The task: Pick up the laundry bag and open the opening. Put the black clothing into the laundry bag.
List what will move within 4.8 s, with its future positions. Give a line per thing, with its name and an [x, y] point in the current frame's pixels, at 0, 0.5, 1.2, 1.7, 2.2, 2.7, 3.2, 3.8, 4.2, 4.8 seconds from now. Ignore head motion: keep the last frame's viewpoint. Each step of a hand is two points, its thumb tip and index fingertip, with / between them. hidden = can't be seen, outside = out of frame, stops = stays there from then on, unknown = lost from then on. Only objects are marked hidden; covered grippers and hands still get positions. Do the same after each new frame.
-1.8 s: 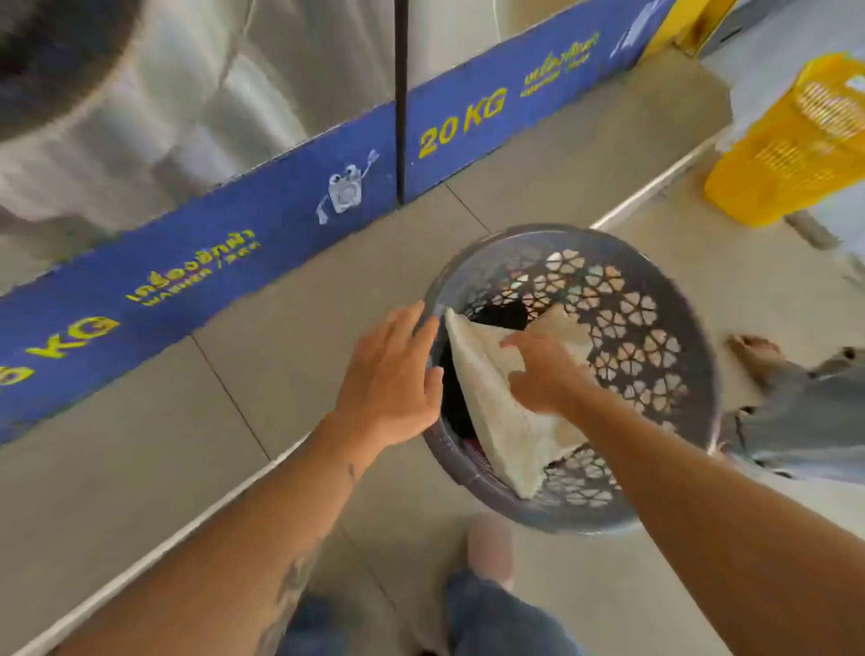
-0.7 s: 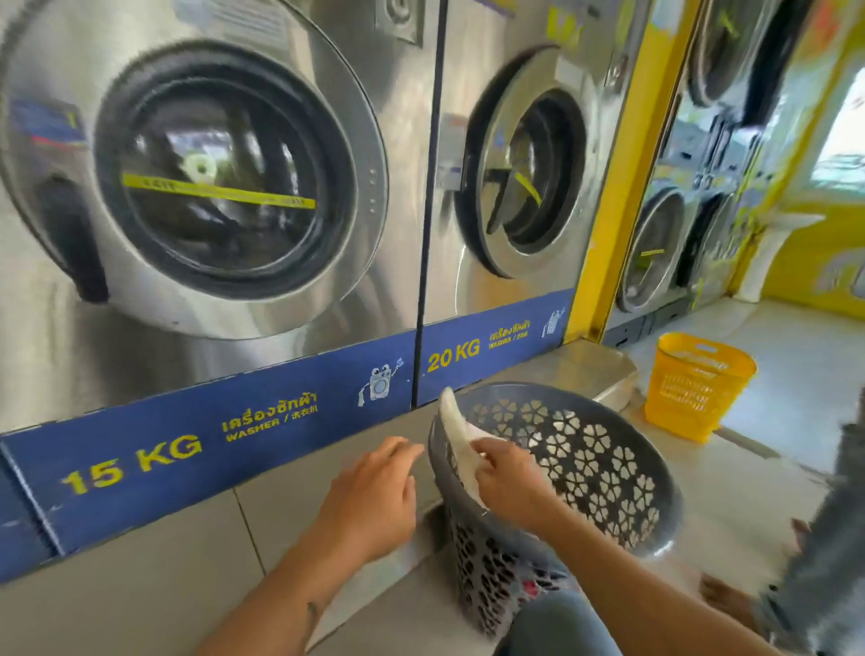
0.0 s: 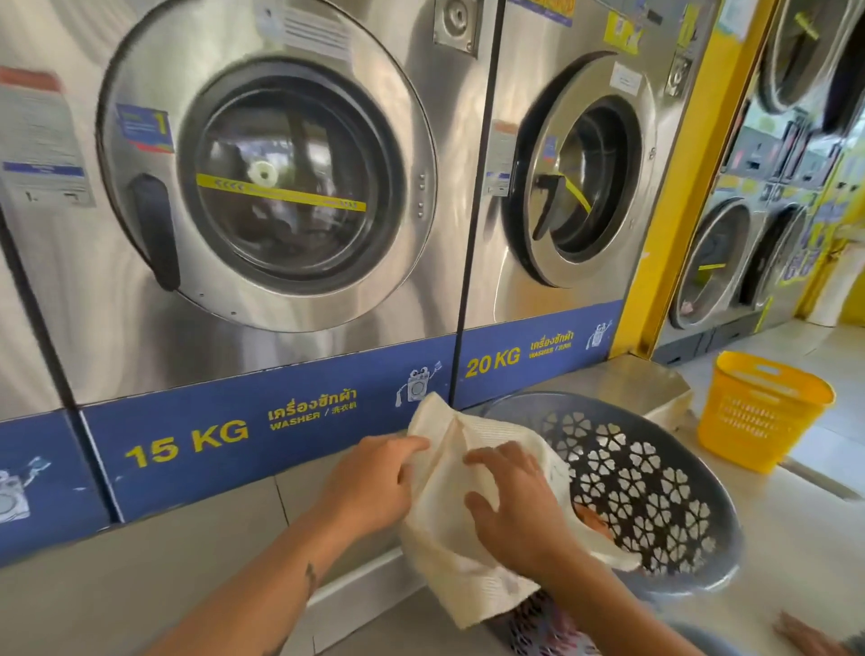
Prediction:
cream mesh laundry bag: [466, 514] [444, 471] [370, 564] [390, 567] [460, 538] [446, 493] [435, 487] [424, 480] [428, 498] [428, 499]
black garment with patterned trim: [529, 493] [529, 493] [529, 493] [529, 493] [529, 493] [529, 493] [523, 530] [494, 460] [480, 484] [472, 481]
left hand: [406, 465]/[432, 440] [411, 424]/[405, 377] [294, 484]/[329, 431] [354, 492]/[378, 450] [426, 452]/[445, 416] [441, 417]/[450, 387] [437, 412]/[448, 385] [418, 406]/[436, 378] [435, 409]/[448, 384] [435, 416]/[448, 388]
right hand: [464, 495]/[462, 456] [477, 459]/[458, 438] [372, 581]/[344, 571] [446, 561]/[436, 554] [514, 479]/[493, 459] [521, 526]/[511, 478] [516, 504]/[508, 495] [479, 424]/[474, 407] [486, 461]/[470, 436] [478, 456]/[481, 442]

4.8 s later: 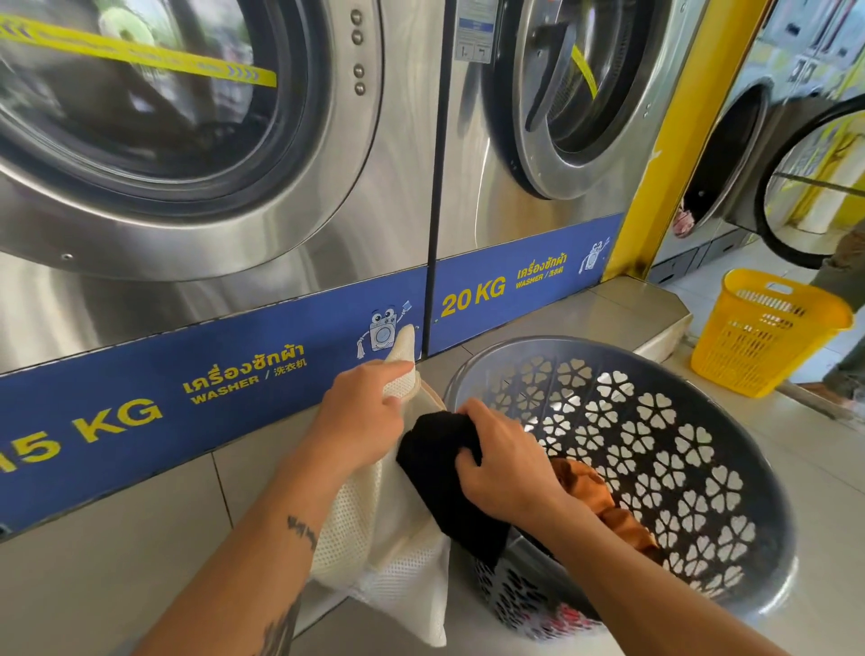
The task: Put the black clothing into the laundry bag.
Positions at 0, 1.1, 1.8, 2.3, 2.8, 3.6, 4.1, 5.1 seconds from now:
cream mesh laundry bag: [385, 514] [376, 514] [359, 511] [354, 510] [361, 510] [367, 518] [363, 518] [362, 508]
black garment with patterned trim: [446, 480] [423, 456] [423, 478] [403, 479] [428, 470] [424, 474] [403, 463] [414, 462]
left hand: [392, 396]/[410, 353] [379, 398]/[400, 357] [359, 398]/[381, 353] [364, 397]/[388, 354] [372, 394]/[389, 352] [369, 396]/[386, 352] [361, 393]/[383, 349] [357, 393]/[380, 349]
right hand: [454, 448]/[457, 426] [455, 437]/[458, 401] [460, 450]/[464, 442] [406, 449]/[399, 423] [461, 441]/[461, 429] [457, 461]/[457, 446] [440, 424]/[443, 393] [450, 438]/[446, 412]

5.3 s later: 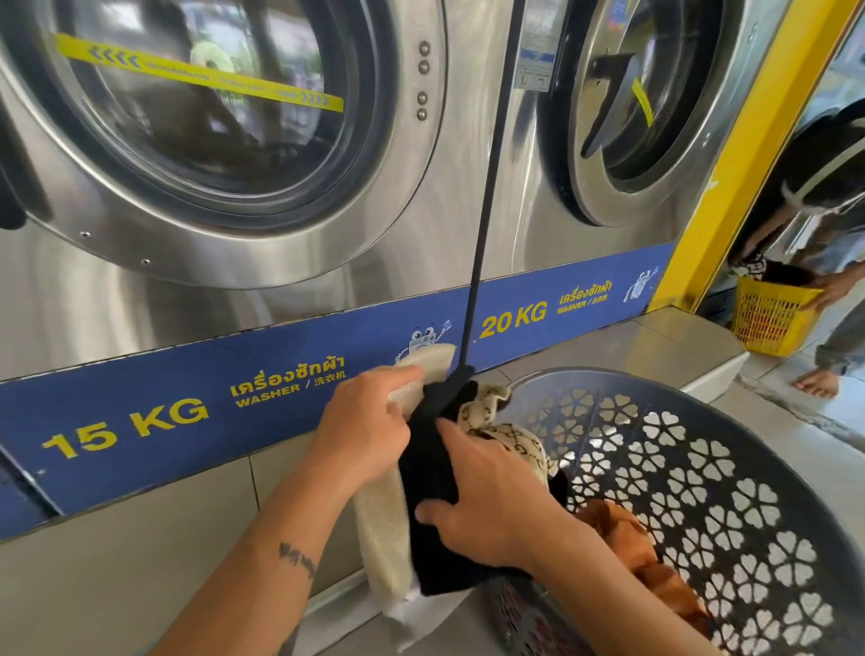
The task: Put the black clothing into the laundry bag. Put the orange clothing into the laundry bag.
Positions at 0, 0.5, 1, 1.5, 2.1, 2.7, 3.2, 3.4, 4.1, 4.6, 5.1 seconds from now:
cream mesh laundry bag: [392, 521] [397, 533] [376, 563] outside outside outside outside [422, 636] [445, 608] [418, 625] [429, 631]
black garment with patterned trim: [439, 480] [453, 498] [423, 507] [415, 618] outside [384, 655] [430, 621] [450, 601] [468, 580] hidden hidden
orange garment: [635, 555] [635, 555] [635, 555] [635, 555] [635, 555] [635, 555] [635, 555] [627, 581] [594, 563] [475, 537] [481, 554]
left hand: [393, 408]/[421, 362] [399, 414]/[423, 370] [385, 430]/[404, 385] [327, 586]/[355, 532] [339, 582]/[373, 535] [341, 589]/[345, 525] [392, 559]/[397, 495] [415, 536]/[419, 477] [426, 505]/[425, 449] [426, 481]/[425, 395] [421, 482]/[424, 407]
right hand: [417, 502]/[428, 435] [491, 503]/[472, 458] [419, 607]/[406, 557] outside/[406, 597] outside outside/[419, 623] [574, 501]/[550, 461] [599, 570]/[572, 493] [567, 526]/[542, 492] [453, 604]/[454, 565] [511, 561]/[499, 513]

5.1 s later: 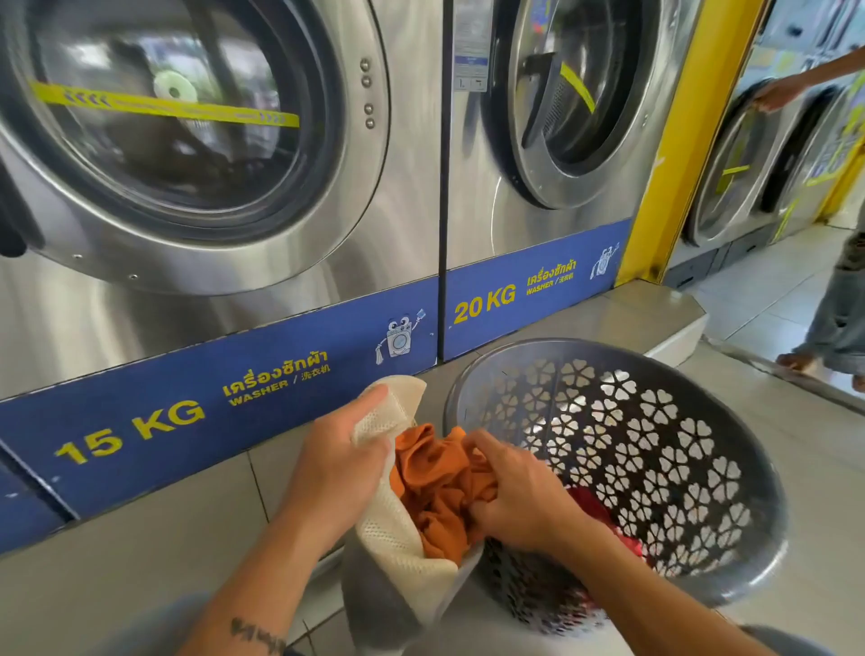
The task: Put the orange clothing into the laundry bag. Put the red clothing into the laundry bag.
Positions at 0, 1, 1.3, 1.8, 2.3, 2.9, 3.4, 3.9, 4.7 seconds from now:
cream mesh laundry bag: [399, 548] [387, 557] [374, 550] [375, 561] [357, 573] [382, 632] [417, 609] [422, 585] [417, 594]
orange garment: [439, 487] [436, 492] [460, 488] [439, 510] [400, 535] [400, 587] [436, 568] [450, 538] [432, 553]
red garment with white piping: [601, 521] [601, 521] [601, 521] [601, 521] [601, 521] [601, 521] [601, 521] [550, 532] [510, 485]
left hand: [384, 433]/[384, 374] [377, 439]/[378, 379] [371, 436]/[378, 372] [364, 440]/[365, 379] [344, 470]/[358, 403] [343, 559]/[350, 498] [390, 524]/[387, 470] [423, 499]/[421, 451] [382, 505]/[392, 457]
right hand: [470, 496]/[458, 458] [477, 473]/[475, 465] [404, 566]/[394, 557] [484, 490]/[477, 472] [401, 580]/[387, 542] [428, 644]/[389, 566] [520, 463]/[504, 424] [560, 594]/[536, 517] [522, 469]/[515, 463]

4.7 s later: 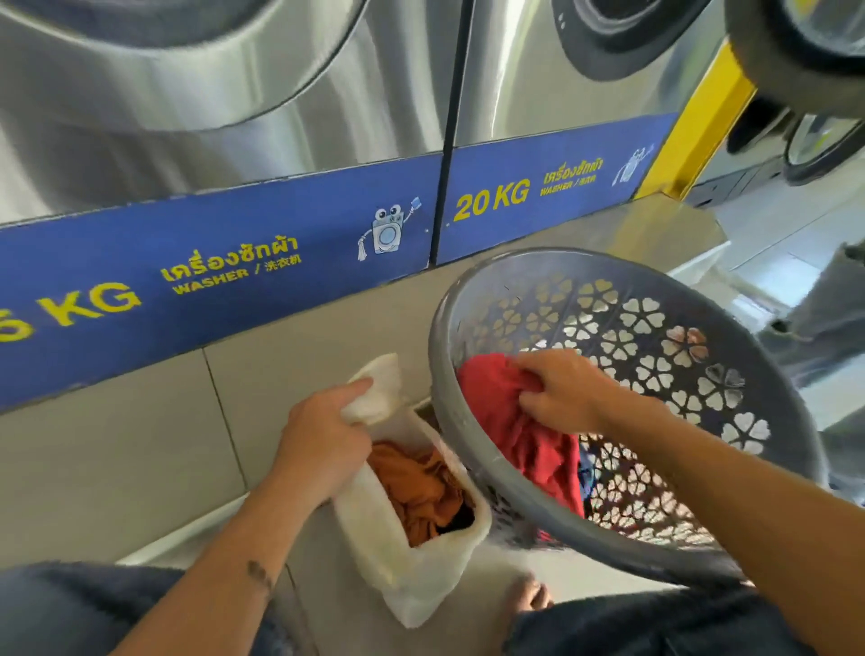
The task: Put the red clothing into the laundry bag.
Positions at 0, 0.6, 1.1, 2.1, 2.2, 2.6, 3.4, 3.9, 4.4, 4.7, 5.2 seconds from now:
cream mesh laundry bag: [395, 527] [342, 521] [348, 492] [334, 511] [333, 515] [288, 515] [311, 559] [223, 620] [222, 606] [220, 598] [286, 589]
orange garment: [416, 490] [418, 528] hidden hidden hidden hidden hidden hidden hidden hidden hidden
red garment with white piping: [524, 426] [430, 414] [444, 463] [416, 489] [394, 520] [457, 442] [406, 509] [284, 513] [264, 549] [274, 521] [248, 567]
left hand: [358, 429]/[372, 374] [337, 358]/[362, 291] [346, 352]/[360, 271] [330, 363]/[349, 273] [337, 362]/[353, 274] [302, 396]/[333, 300] [292, 455]/[319, 363] [183, 519]/[220, 440] [176, 515]/[202, 434] [195, 510]/[236, 436] [186, 500]/[226, 433]
right hand: [528, 399]/[519, 390] [459, 474]/[401, 455] [465, 419]/[453, 374] [470, 479]/[439, 432] [435, 491]/[387, 429] [358, 527]/[326, 492] [360, 510]/[342, 475] [268, 608]/[254, 562] [295, 538]/[291, 482] [254, 644]/[245, 565] [340, 522]/[331, 485]

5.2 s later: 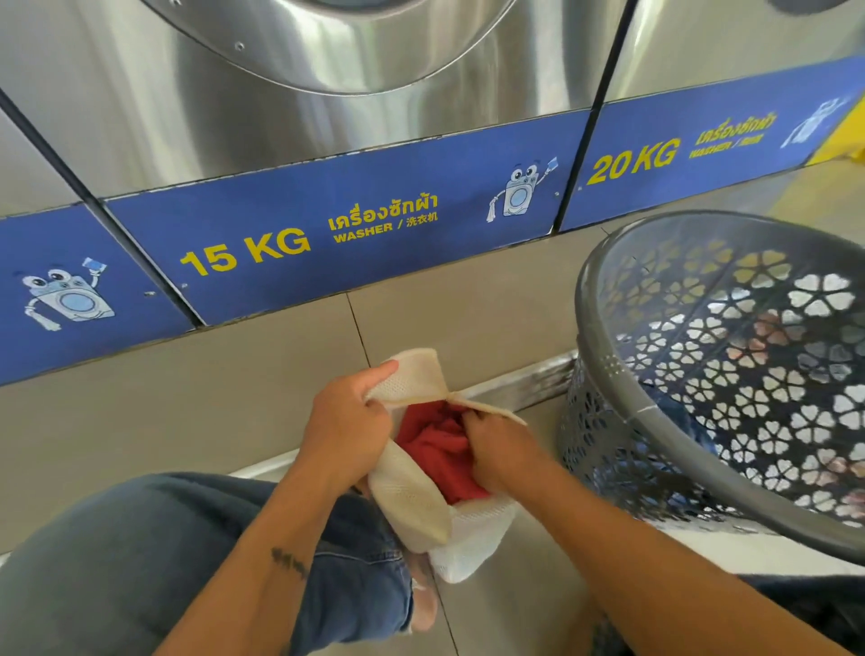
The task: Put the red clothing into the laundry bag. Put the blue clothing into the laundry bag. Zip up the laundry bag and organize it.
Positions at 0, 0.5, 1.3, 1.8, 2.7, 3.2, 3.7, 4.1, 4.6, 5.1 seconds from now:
cream mesh laundry bag: [432, 494] [481, 490] [529, 421] [511, 453] [418, 503] [403, 496] [408, 495] [395, 498] [403, 499] [421, 503]
red garment with white piping: [439, 453] [506, 451] [552, 410] [541, 424] hidden hidden hidden [416, 411] [427, 409] [459, 437]
dark blue garment: [679, 419] [679, 419] [634, 458] [662, 398] [459, 426] [452, 459] [440, 473] [421, 486] stops
left hand: [370, 402]/[398, 355] [468, 390]/[467, 345] [525, 359]/[530, 327] [504, 359]/[515, 325] [388, 394]/[414, 365] [372, 403]/[393, 356] [395, 400]/[413, 357] [375, 401]/[388, 372] [390, 410]/[398, 342] [401, 399]/[412, 385]
right hand: [471, 452]/[461, 421] [683, 320]/[645, 277] [645, 483]/[614, 425] [669, 388]/[651, 361] [459, 461]/[462, 425] [487, 465]/[485, 402] [441, 437]/[416, 415] [417, 462]/[397, 445] [436, 414]/[434, 383] [434, 406]/[442, 408]

